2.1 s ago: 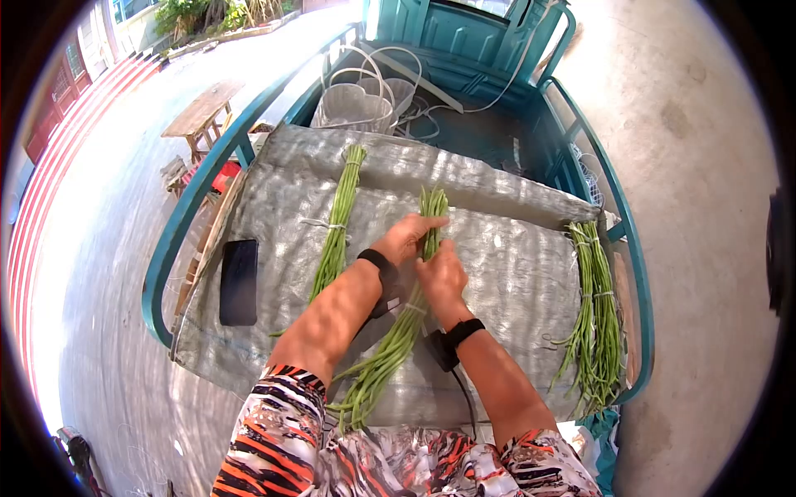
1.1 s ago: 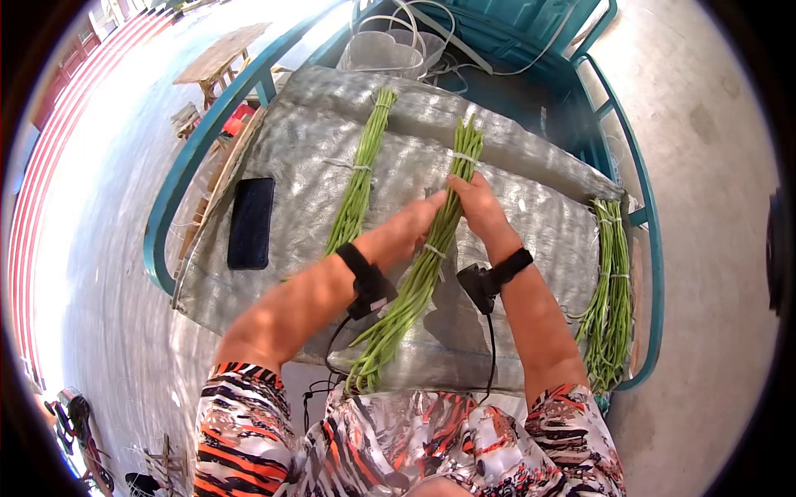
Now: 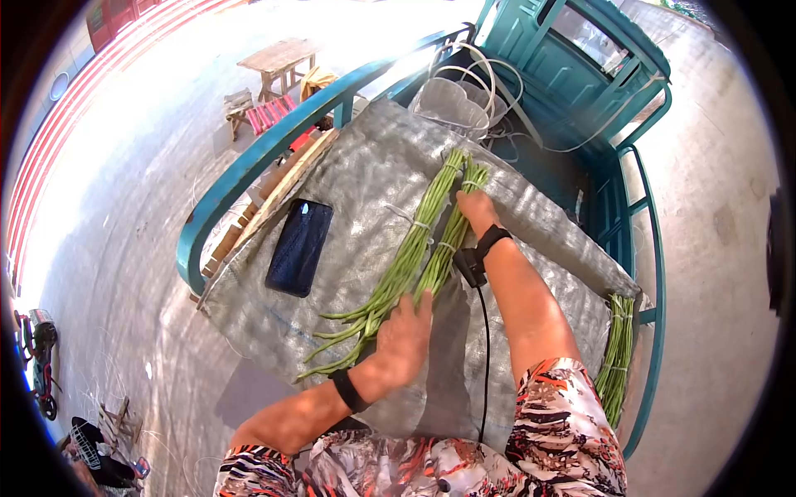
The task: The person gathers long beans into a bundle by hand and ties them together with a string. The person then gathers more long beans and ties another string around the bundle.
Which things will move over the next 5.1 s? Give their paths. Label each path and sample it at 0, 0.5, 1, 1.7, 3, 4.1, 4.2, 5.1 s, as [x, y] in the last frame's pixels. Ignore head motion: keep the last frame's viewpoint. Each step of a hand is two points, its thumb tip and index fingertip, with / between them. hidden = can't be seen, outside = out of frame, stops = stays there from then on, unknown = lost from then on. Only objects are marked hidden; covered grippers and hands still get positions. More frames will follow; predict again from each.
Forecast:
left hand: [413, 330]/[421, 296] [406, 315]/[414, 298] [409, 325]/[417, 307] [422, 296]/[422, 293] [417, 312]/[423, 303] [415, 304]/[412, 288] [414, 305]/[410, 289] [410, 324]/[408, 297]
right hand: [461, 196]/[463, 210] [474, 162]/[481, 167] [476, 162]/[485, 171] [473, 167]/[479, 168] [477, 170]/[470, 163] [467, 160]/[471, 161] [468, 156]/[469, 157] [486, 183]/[506, 179]

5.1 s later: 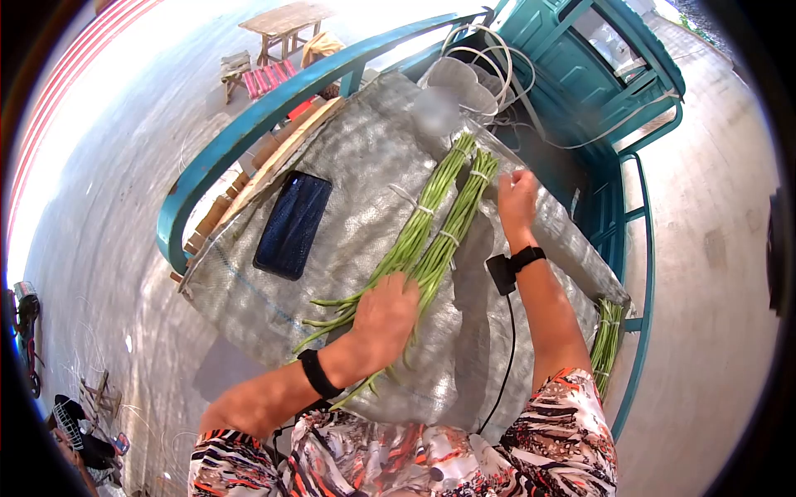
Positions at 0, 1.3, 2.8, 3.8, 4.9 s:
bundle of long green beans: hidden hidden [605, 402] [543, 408] [514, 387]
left hand: [409, 317]/[410, 289] [378, 365]/[390, 316] [434, 348]/[446, 321] [530, 357]/[527, 366] [524, 331]/[527, 344]
right hand: [498, 174]/[518, 173] [468, 389]/[463, 373] [551, 440]/[555, 428] [529, 420]/[538, 411] [586, 377]/[579, 376]

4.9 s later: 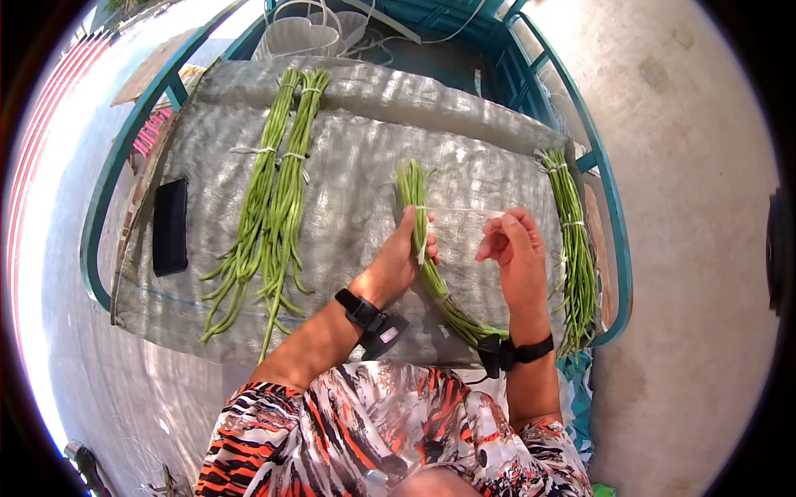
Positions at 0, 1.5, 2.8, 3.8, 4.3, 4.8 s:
bundle of long green beans: [430, 273] [443, 281] [466, 236] [447, 221] [444, 225] [504, 232]
white string: [454, 209] [530, 201] stops
left hand: [410, 206]/[433, 220] [430, 229]/[431, 215] [418, 205]/[424, 203] [387, 197]/[401, 190] [401, 203]/[404, 190] [393, 192]/[409, 191]
right hand: [508, 221]/[498, 224] [584, 266]/[575, 264] [459, 247]/[471, 225] [435, 232]/[443, 219] [426, 221]/[441, 208] [499, 210]/[512, 198]

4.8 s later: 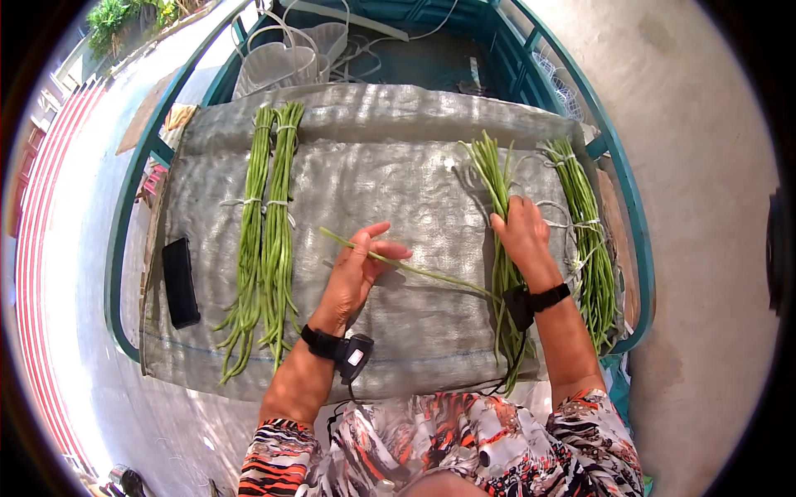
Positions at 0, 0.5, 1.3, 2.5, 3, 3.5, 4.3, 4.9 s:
loose bunch of long beans: [417, 271] [397, 288] [344, 281] [338, 296] [333, 300] [332, 295] [336, 300] [338, 301]
left hand: [367, 235]/[388, 226] [387, 238]/[413, 244] [294, 227]/[325, 220] [302, 229]/[326, 219] [299, 229]/[329, 221] [294, 228]/[322, 221] [298, 225]/[311, 231] [301, 228]/[328, 221]
right hand: [497, 224]/[510, 209] [501, 219]/[508, 212] [348, 288]/[352, 278] [498, 226]/[507, 221] [382, 249]/[386, 244] [351, 289]/[352, 280] [527, 292]/[533, 288] [509, 221]/[512, 222]

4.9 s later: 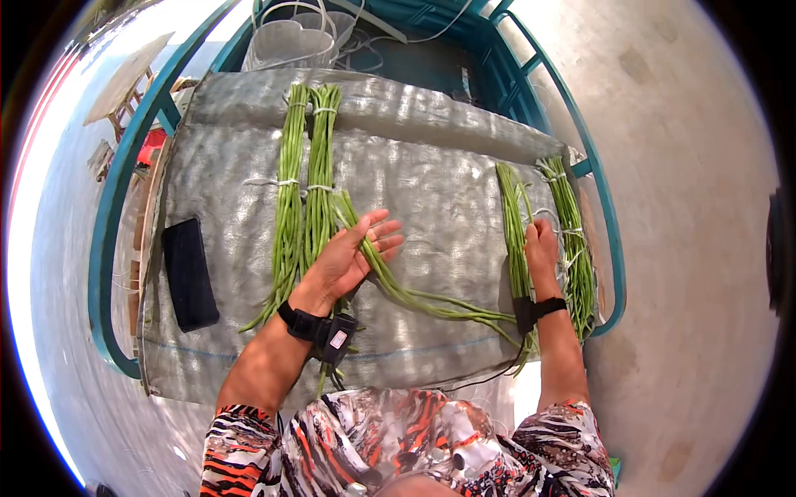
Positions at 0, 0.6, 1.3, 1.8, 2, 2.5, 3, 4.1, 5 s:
right hand: [529, 226]/[529, 226] [420, 291]/[420, 280] [521, 286]/[523, 287] [520, 240]/[525, 241] [520, 240]/[526, 241] [523, 242]/[527, 241] [521, 237]/[527, 234] [411, 278]/[414, 270] [416, 287]/[417, 282]

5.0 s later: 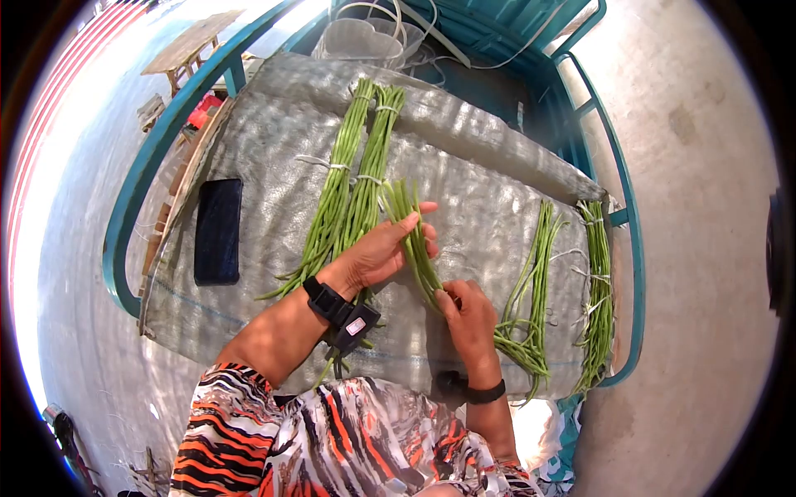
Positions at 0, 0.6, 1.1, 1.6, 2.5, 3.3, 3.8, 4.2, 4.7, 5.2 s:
loose bunch of long beans: [434, 292] [438, 293] [444, 304] [435, 321] [422, 314] [431, 312] [440, 316] [433, 314] stops
left hand: [412, 215]/[432, 208] [415, 214]/[435, 212] [410, 214]/[419, 226] [408, 213]/[416, 226] [415, 217]/[429, 221] [409, 210]/[423, 220] [411, 210]/[428, 206] [411, 212]/[424, 218] [419, 217]/[430, 219] [417, 215]/[431, 213]
right hand: [445, 294]/[446, 291] [449, 291]/[447, 288] [461, 315]/[468, 306] [549, 319]/[553, 323] [449, 285]/[451, 279] [456, 302]/[458, 297] [548, 301]/[554, 300] [546, 283]/[552, 281] [475, 291]/[473, 274] [451, 323]/[450, 308]

